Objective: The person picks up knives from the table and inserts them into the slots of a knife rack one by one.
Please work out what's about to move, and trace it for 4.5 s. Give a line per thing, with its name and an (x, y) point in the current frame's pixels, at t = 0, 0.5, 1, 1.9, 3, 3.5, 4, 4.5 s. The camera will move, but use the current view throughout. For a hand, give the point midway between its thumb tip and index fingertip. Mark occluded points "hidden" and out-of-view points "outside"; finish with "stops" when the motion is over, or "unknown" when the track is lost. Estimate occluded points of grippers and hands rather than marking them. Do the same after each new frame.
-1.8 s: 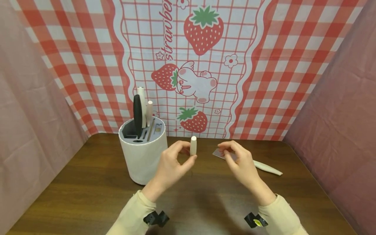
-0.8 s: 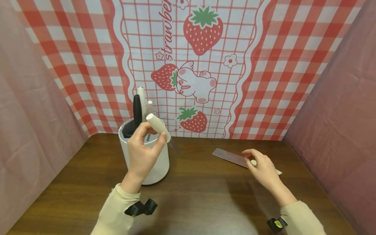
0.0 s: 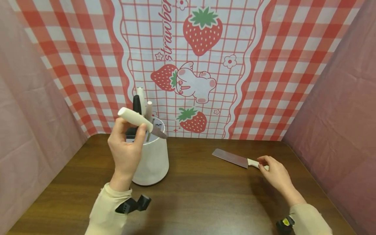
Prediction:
small white-handled knife: (142, 123) (134, 121) (128, 120) (128, 122) (139, 127) (139, 127) (140, 129) (140, 130)
broad-bladed knife with cream handle: (246, 162) (246, 162) (246, 162) (246, 164) (245, 158) (242, 152) (240, 149) (239, 149)
left hand: (146, 121) (137, 119) (132, 119) (133, 120) (145, 129) stops
right hand: (261, 162) (268, 165) (268, 169) (273, 171) (272, 160) (269, 150) (268, 143) (264, 140)

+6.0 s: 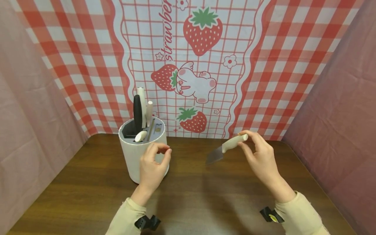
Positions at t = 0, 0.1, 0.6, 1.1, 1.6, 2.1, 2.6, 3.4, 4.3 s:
broad-bladed knife with cream handle: (224, 148) (222, 150) (214, 151) (208, 153) (205, 151) (202, 152) (201, 153) (181, 140) (165, 131)
left hand: (173, 148) (177, 149) (196, 152) (208, 150) (209, 150) (207, 152) (207, 152) (183, 136) (167, 125)
right hand: (242, 138) (240, 138) (230, 138) (219, 138) (210, 140) (206, 142) (210, 142) (223, 144) (227, 147)

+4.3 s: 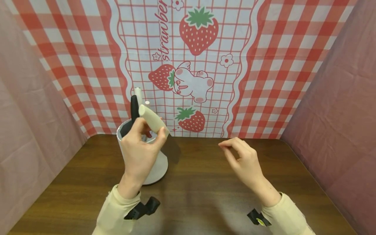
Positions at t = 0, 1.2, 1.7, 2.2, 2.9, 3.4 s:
broad-bladed knife with cream handle: (162, 130) (132, 120) (136, 119) (137, 118) (138, 122) (142, 123)
left hand: (163, 125) (131, 114) (137, 117) (137, 118) (143, 119) (146, 122)

